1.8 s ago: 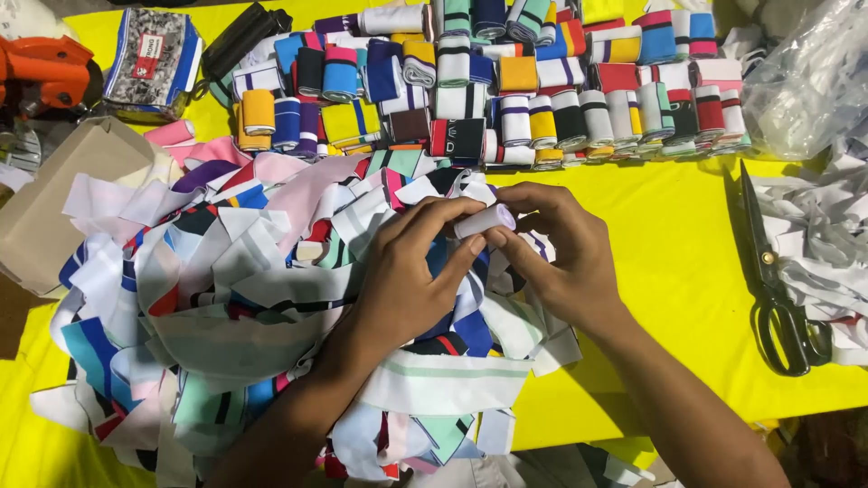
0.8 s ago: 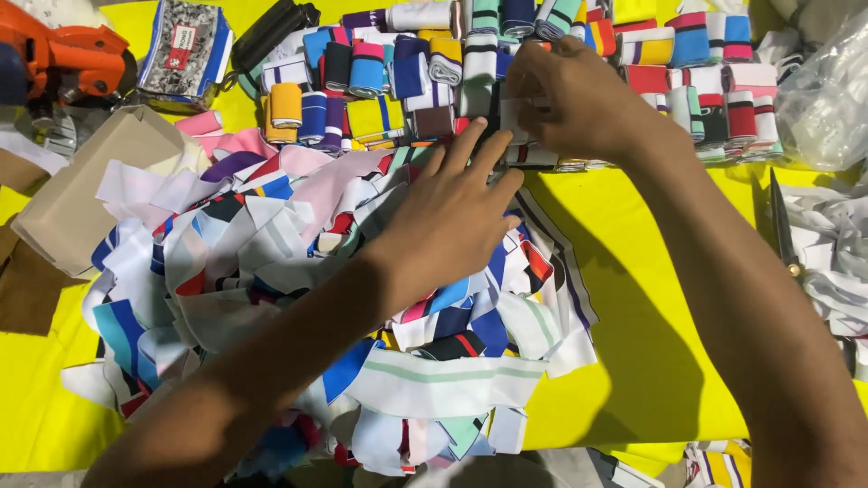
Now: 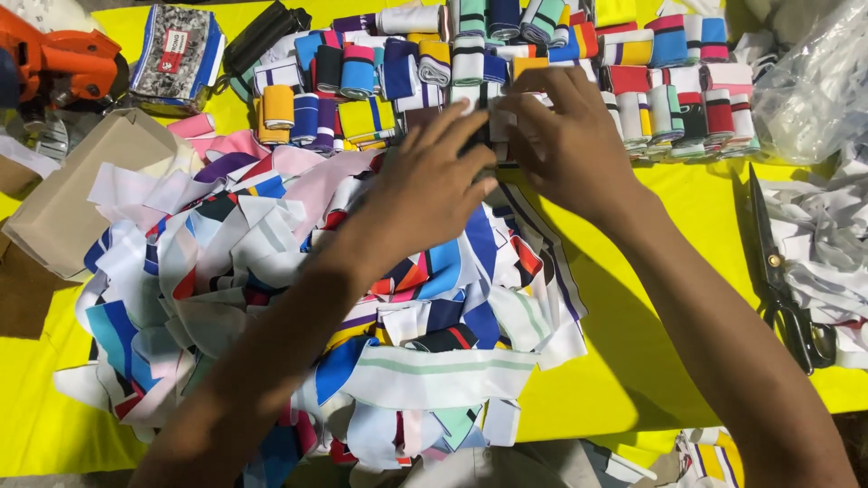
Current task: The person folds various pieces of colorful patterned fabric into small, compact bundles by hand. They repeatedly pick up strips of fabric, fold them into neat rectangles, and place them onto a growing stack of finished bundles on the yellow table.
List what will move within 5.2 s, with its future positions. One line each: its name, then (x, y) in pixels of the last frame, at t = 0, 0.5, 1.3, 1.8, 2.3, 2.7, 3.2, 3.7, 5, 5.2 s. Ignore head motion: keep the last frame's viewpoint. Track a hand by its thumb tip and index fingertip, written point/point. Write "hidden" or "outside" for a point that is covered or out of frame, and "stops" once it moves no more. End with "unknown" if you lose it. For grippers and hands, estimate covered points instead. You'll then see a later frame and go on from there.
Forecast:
mint green strip with black stripe: (439, 377) (439, 377) (297, 274) (220, 219) (336, 220) (346, 206) (369, 198) (376, 200) (672, 249) (678, 265)
heap of loose colorful fabric strips: (312, 298) (312, 298) (269, 307) (212, 328) (249, 303) (268, 297) (278, 296) (280, 298) (306, 310) (311, 292)
left hand: (489, 182)/(494, 156) (361, 215)/(372, 188) (232, 387)/(257, 347) (311, 312)/(252, 247) (386, 325)/(369, 261) (362, 288)/(370, 257) (389, 280)/(382, 235) (409, 307)/(392, 259) (497, 291)/(521, 258) (468, 259)/(486, 236)
right hand: (506, 134)/(503, 106) (346, 476)/(311, 453) (342, 387)/(352, 388) (373, 272)/(350, 269) (433, 266)/(412, 246) (404, 358)/(402, 352) (437, 266)/(428, 236) (483, 264)/(463, 250) (809, 304)/(756, 218) (867, 254)/(800, 198)

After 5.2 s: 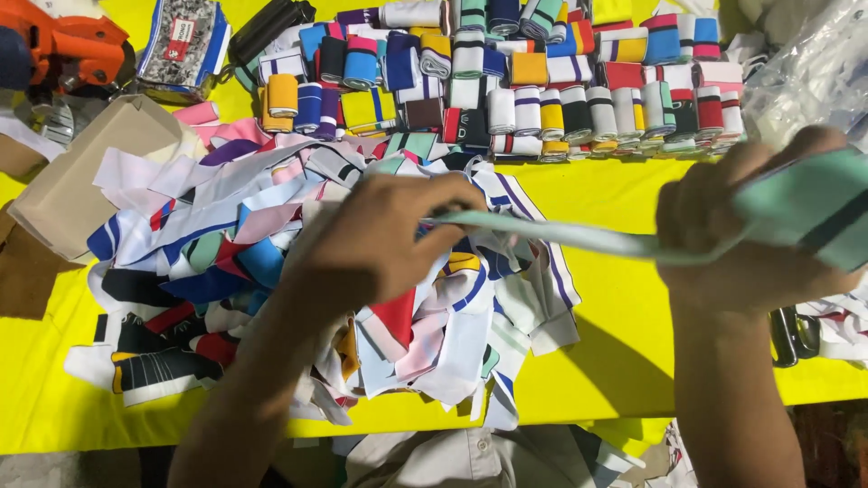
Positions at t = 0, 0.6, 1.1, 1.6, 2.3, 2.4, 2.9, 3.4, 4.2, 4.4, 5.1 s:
mint green strip with black stripe: (665, 247) (486, 205) (524, 210) (513, 243) (527, 253) (526, 254) (517, 258) (518, 251) (518, 257) (514, 255) (517, 249)
left hand: (465, 243)/(482, 221) (487, 144)/(477, 138) (517, 155)/(534, 117) (508, 174)/(517, 152) (536, 218)/(548, 161) (519, 216)/(538, 164) (522, 221)/(517, 138) (494, 187)/(522, 183) (508, 205)/(512, 180) (513, 206)/(512, 184) (502, 182)/(509, 176)
right hand: (837, 232)/(778, 181) (554, 249)/(569, 268) (502, 281)/(528, 287) (547, 221)/(539, 213) (538, 210)/(540, 193) (535, 210)/(533, 198) (535, 191)/(519, 185) (550, 185)/(532, 174) (547, 196)/(532, 188) (532, 206)/(524, 182) (524, 202)/(520, 182)

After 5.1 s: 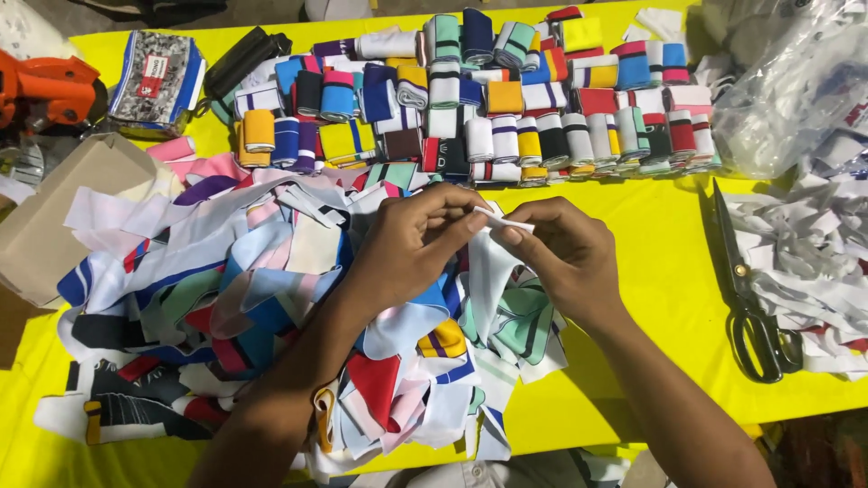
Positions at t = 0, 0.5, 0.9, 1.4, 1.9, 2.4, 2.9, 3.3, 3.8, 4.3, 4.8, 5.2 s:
left hand: (479, 217)/(487, 209) (483, 226)/(488, 228) (490, 227)/(493, 216) (489, 230)/(491, 215) (469, 244)/(490, 236) (481, 230)/(484, 216) (479, 237)/(487, 218) (454, 227)/(486, 231) (484, 233)/(485, 207) (481, 228)/(486, 213) (486, 233)/(486, 216) (490, 230)/(489, 221)
right hand: (504, 232)/(499, 213) (509, 234)/(496, 228) (521, 225)/(502, 232) (514, 228)/(501, 212) (541, 236)/(518, 224) (504, 242)/(502, 209) (518, 235)/(513, 210) (536, 234)/(514, 222) (514, 236)/(518, 196) (512, 233)/(502, 207) (516, 232)/(507, 216) (513, 231)/(504, 215)

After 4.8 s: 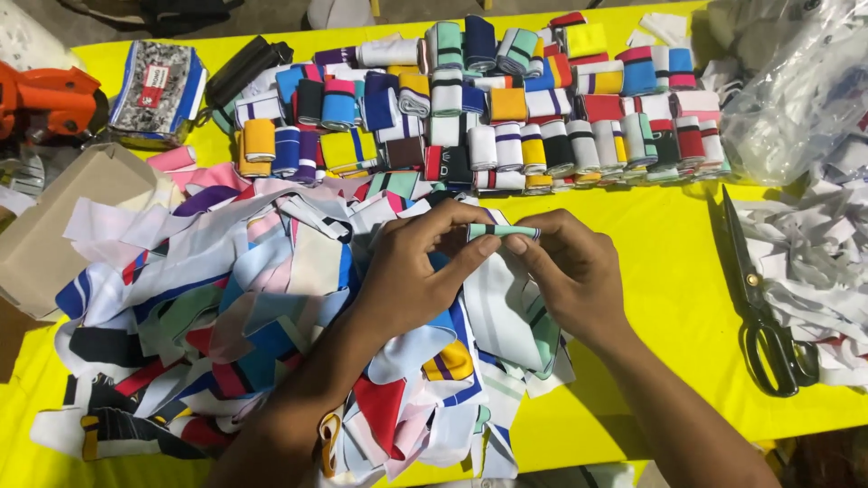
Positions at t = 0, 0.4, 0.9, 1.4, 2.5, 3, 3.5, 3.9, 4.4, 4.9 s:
left hand: (489, 244)/(489, 226) (493, 241)/(492, 231) (492, 243)/(495, 229) (486, 243)/(493, 225) (487, 241)/(502, 231) (485, 248)/(484, 229) (492, 249)/(488, 222) (518, 287)/(497, 200) (490, 239)/(489, 223) (486, 239)/(487, 219)

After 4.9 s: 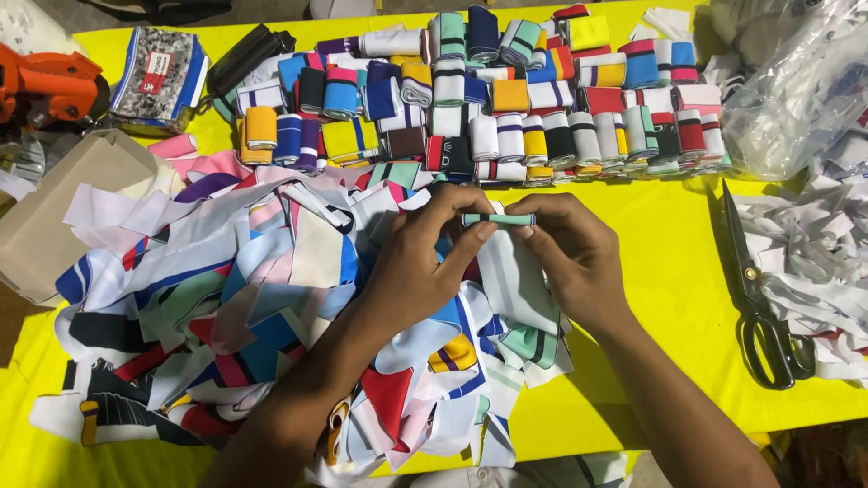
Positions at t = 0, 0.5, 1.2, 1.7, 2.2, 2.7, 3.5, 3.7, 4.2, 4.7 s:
mint green strip with black stripe: (513, 274) (517, 270) (513, 266) (513, 266) (495, 232) (490, 239) (507, 250) (511, 253) (505, 242) (509, 248)
left hand: (488, 227)/(489, 207) (464, 226)/(503, 190) (493, 233)/(495, 212) (476, 235)/(490, 195) (489, 220)/(485, 200) (517, 270)/(484, 170) (483, 223)/(488, 209) (477, 237)/(491, 220) (488, 230)/(487, 204) (480, 234)/(502, 218)
right hand: (528, 228)/(517, 207) (534, 230)/(525, 209) (524, 229)/(517, 201) (531, 231)/(520, 212) (507, 239)/(515, 173) (505, 234)/(491, 214) (527, 225)/(517, 202) (533, 228)/(528, 208) (518, 228)/(524, 181) (540, 232)/(533, 209)

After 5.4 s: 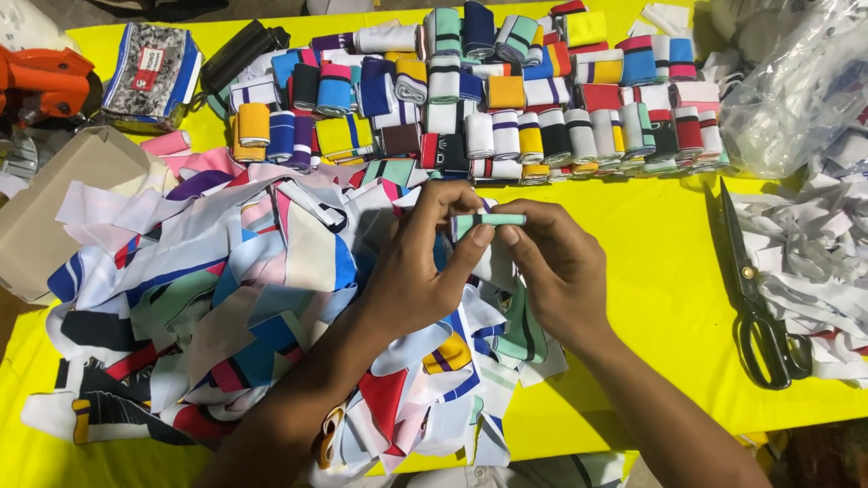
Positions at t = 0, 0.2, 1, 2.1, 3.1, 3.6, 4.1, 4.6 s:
mint green strip with black stripe: (494, 241) (496, 239) (609, 151) (493, 257) (488, 255) (486, 248) stops
left hand: (484, 229)/(477, 203) (487, 233)/(484, 214) (517, 333)/(502, 294) (470, 221)/(483, 206) (466, 220)/(473, 207) (464, 216)/(479, 200) (434, 208)/(469, 195) (471, 221)/(478, 207)
right hand: (511, 234)/(504, 204) (516, 233)/(506, 205) (685, 101)/(712, 64) (517, 223)/(507, 201) (507, 223)/(497, 184) (505, 229)/(497, 199) (520, 226)/(512, 205) (501, 233)/(494, 205)

